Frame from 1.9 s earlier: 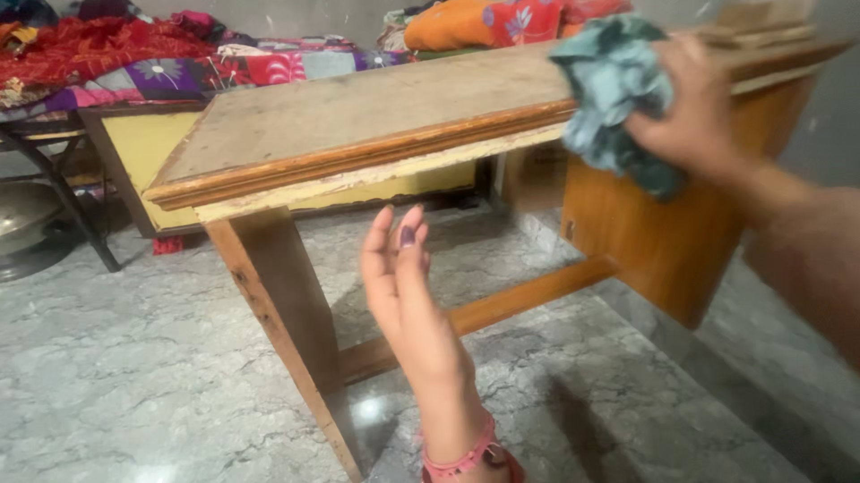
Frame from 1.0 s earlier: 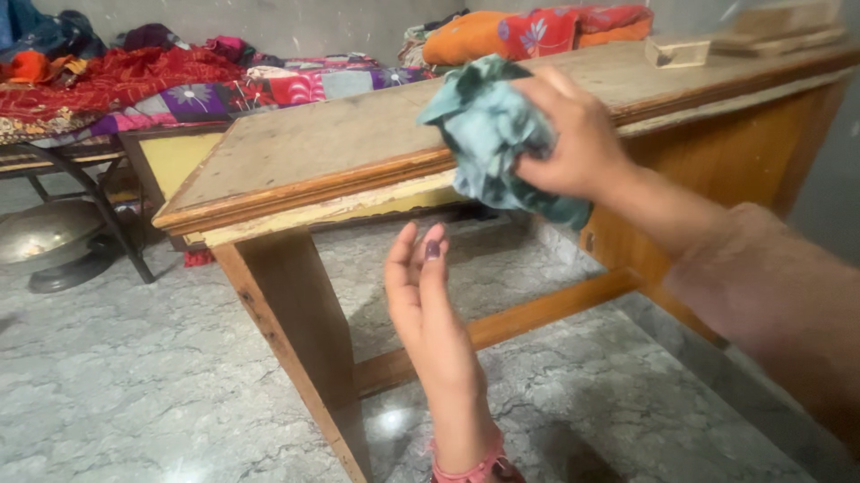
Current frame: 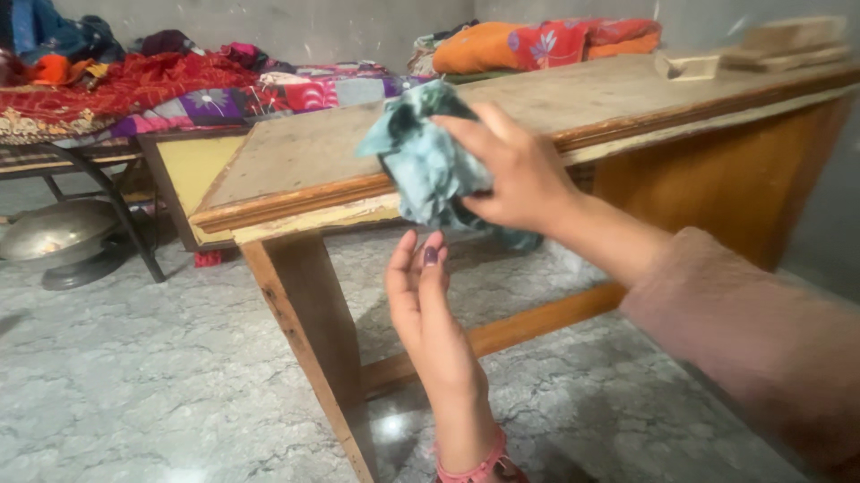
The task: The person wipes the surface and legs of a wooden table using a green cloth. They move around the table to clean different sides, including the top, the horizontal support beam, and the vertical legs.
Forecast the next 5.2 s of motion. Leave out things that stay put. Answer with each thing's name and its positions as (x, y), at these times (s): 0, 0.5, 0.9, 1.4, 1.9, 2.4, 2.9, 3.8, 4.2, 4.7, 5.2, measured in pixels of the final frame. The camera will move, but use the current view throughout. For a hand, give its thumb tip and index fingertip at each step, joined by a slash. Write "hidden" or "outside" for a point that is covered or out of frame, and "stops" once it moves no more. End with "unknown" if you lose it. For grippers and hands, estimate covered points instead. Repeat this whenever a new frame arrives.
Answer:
green mottled cloth: (433, 158) (461, 159) (466, 155) (546, 157) (565, 133) (588, 126) (613, 117) (593, 120) (587, 129) (602, 126) (652, 105)
left hand: (426, 263)/(413, 231) (459, 258)/(439, 234) (473, 279)/(446, 255) (533, 328)/(504, 300) (509, 305)/(471, 279) (572, 153)/(546, 102) (562, 117)/(536, 114) (516, 106)/(491, 123) (514, 115)/(490, 127) (524, 116)/(498, 133) (532, 101)/(507, 117)
right hand: (461, 194)/(436, 119) (480, 175)/(480, 103) (482, 169)/(488, 100) (558, 149)/(541, 112) (584, 147)/(571, 84) (600, 139)/(601, 78) (616, 103)/(614, 65) (581, 100)/(579, 63) (584, 111)/(577, 82) (594, 115)/(590, 87) (659, 97)/(671, 42)

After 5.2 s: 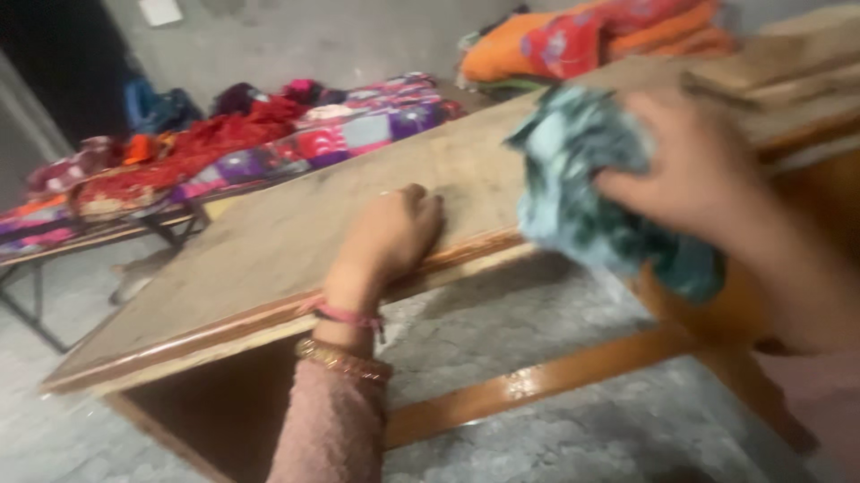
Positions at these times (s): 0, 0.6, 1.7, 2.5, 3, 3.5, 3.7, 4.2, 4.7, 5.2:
green mottled cloth: (594, 185) outside (785, 354) (845, 360) (771, 405) (655, 365) (646, 361) (536, 377) (629, 345) (528, 373)
left hand: (436, 198)/(424, 208) (665, 254)/(656, 187) outside/(525, 446) outside/(505, 449) outside/(507, 446) (537, 475)/(508, 436) (536, 477)/(508, 433) outside/(507, 444) outside/(503, 439) outside/(489, 448)
right hand: (599, 176)/(614, 101) (854, 287)/outside (765, 367)/(808, 371) (818, 366)/outside (755, 394)/(776, 414) (658, 376)/(681, 361) (633, 381)/(649, 359) (544, 415)/(536, 388) (621, 367)/(637, 340) (550, 394)/(550, 374)

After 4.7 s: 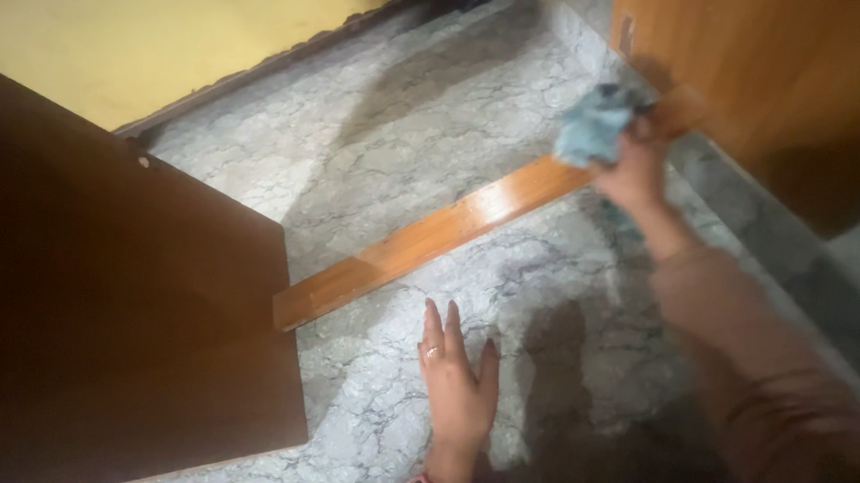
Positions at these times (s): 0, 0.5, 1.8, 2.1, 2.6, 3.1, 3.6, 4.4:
green mottled cloth: (598, 127) (475, 201) (609, 108) (531, 174) (444, 219) (663, 105) (443, 217) (476, 185)
left hand: (490, 346)/(450, 304) (483, 351)/(438, 314) (471, 267)/(424, 221) (475, 294)/(427, 227) (463, 313)/(435, 257) (469, 310)/(419, 231) (469, 312)/(424, 243) (468, 310)/(420, 229)
right hand: (589, 160)/(608, 118) (505, 219)/(502, 195) (651, 112)/(649, 73) (556, 154)/(547, 118) (462, 258)/(459, 217) (669, 146)/(693, 120) (468, 240)/(464, 219) (498, 223)/(496, 193)

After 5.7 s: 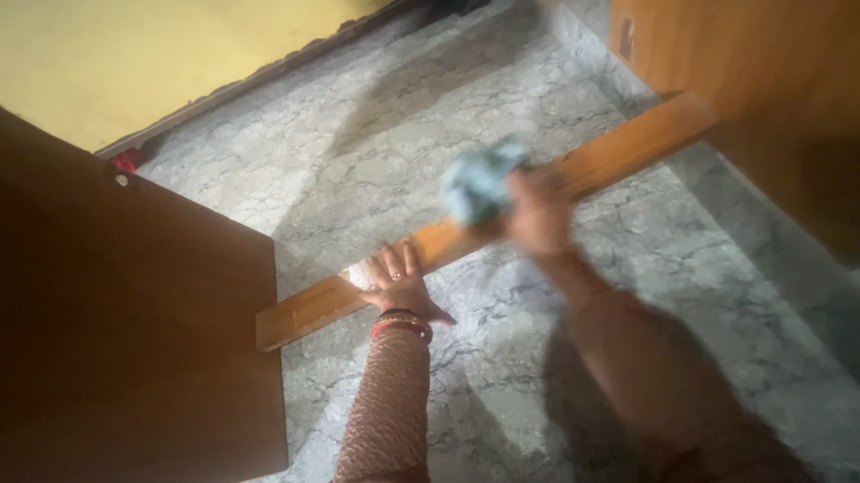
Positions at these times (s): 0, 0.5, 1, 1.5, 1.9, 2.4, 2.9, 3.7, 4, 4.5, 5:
green mottled cloth: (481, 182) (582, 135) (471, 196) (574, 130) (491, 177) (470, 192) (470, 194) (437, 209) (434, 210) (591, 152) (458, 218)
left hand: (457, 325)/(405, 241) (453, 325)/(404, 242) (457, 323)/(405, 241) (455, 320)/(407, 237) (454, 313)/(407, 237) (452, 304)/(409, 240) (453, 302)/(409, 242) (451, 296)/(408, 239) (438, 265)/(406, 231) (417, 238)/(401, 248) (410, 239)/(400, 247)
right hand: (510, 205)/(510, 184) (583, 182)/(599, 149) (503, 216)/(498, 194) (586, 170)/(607, 139) (506, 214)/(523, 177) (485, 229)/(497, 194) (486, 231)/(499, 194) (445, 246)/(453, 185) (449, 241)/(434, 207) (611, 168)/(614, 139) (474, 252)/(473, 206)

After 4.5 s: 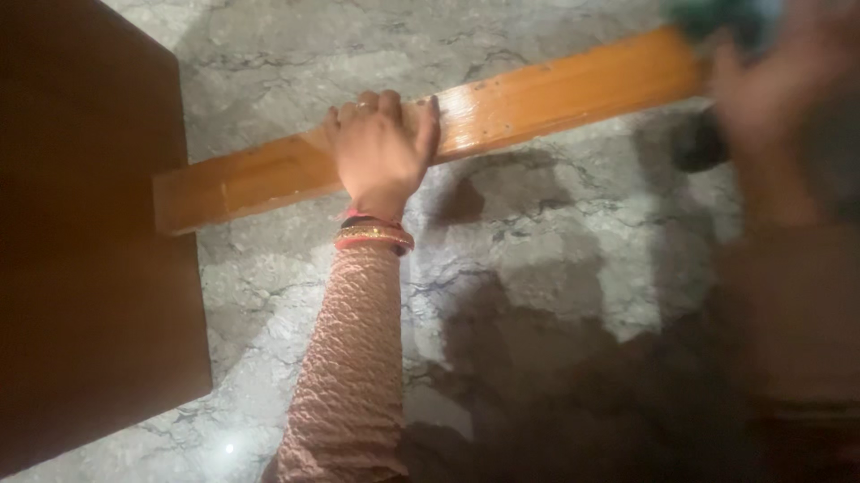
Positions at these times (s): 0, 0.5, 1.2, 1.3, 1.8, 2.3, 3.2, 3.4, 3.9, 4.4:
green mottled cloth: (726, 21) (498, 82) (529, 50) (477, 79) (763, 70) (479, 74) (555, 28) (465, 74) (768, 60) (497, 58)
left hand: (430, 101)/(394, 110) (418, 99)/(395, 107) (415, 92)/(399, 104) (411, 107)/(395, 101) (412, 91)/(395, 105) (411, 96)/(390, 96) (416, 87)/(395, 94) (419, 93)/(390, 91) (411, 87)/(391, 99) (416, 86)/(393, 93)
right hand: (739, 55)/(781, 7) (506, 139)/(529, 67) (499, 99)/(546, 40) (469, 129)/(502, 77) (784, 26)/outside (470, 125)/(512, 59) (524, 82)/(577, 30) (474, 118)/(500, 67) (777, 23)/(849, 7) (489, 102)/(539, 45)

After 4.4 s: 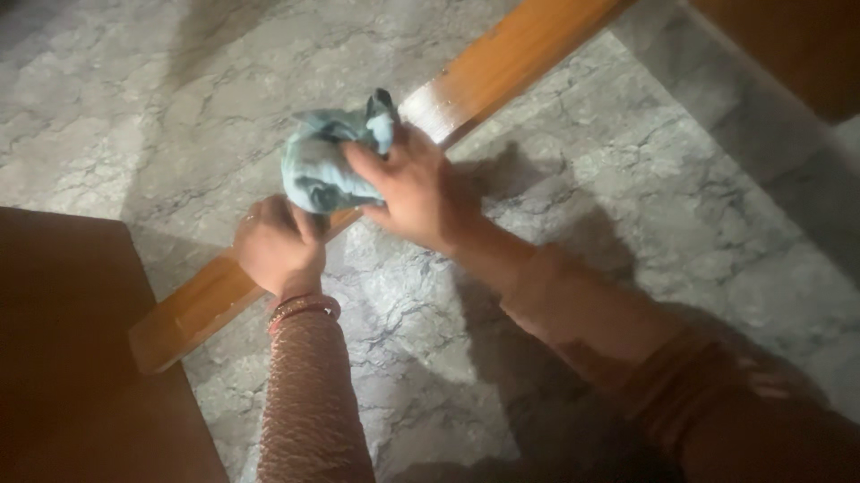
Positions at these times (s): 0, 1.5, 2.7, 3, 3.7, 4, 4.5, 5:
green mottled cloth: (335, 158) (587, 80) (467, 31) (312, 148) (415, 49) (314, 159) (508, 15) (346, 131)
right hand: (354, 187)/(356, 138) (574, 12)/(610, 6) (469, 78)/(501, 30) (340, 185)/(330, 142) (427, 102)/(432, 34) (340, 202)/(326, 150) (505, 57)/outside (354, 159)/(365, 122)

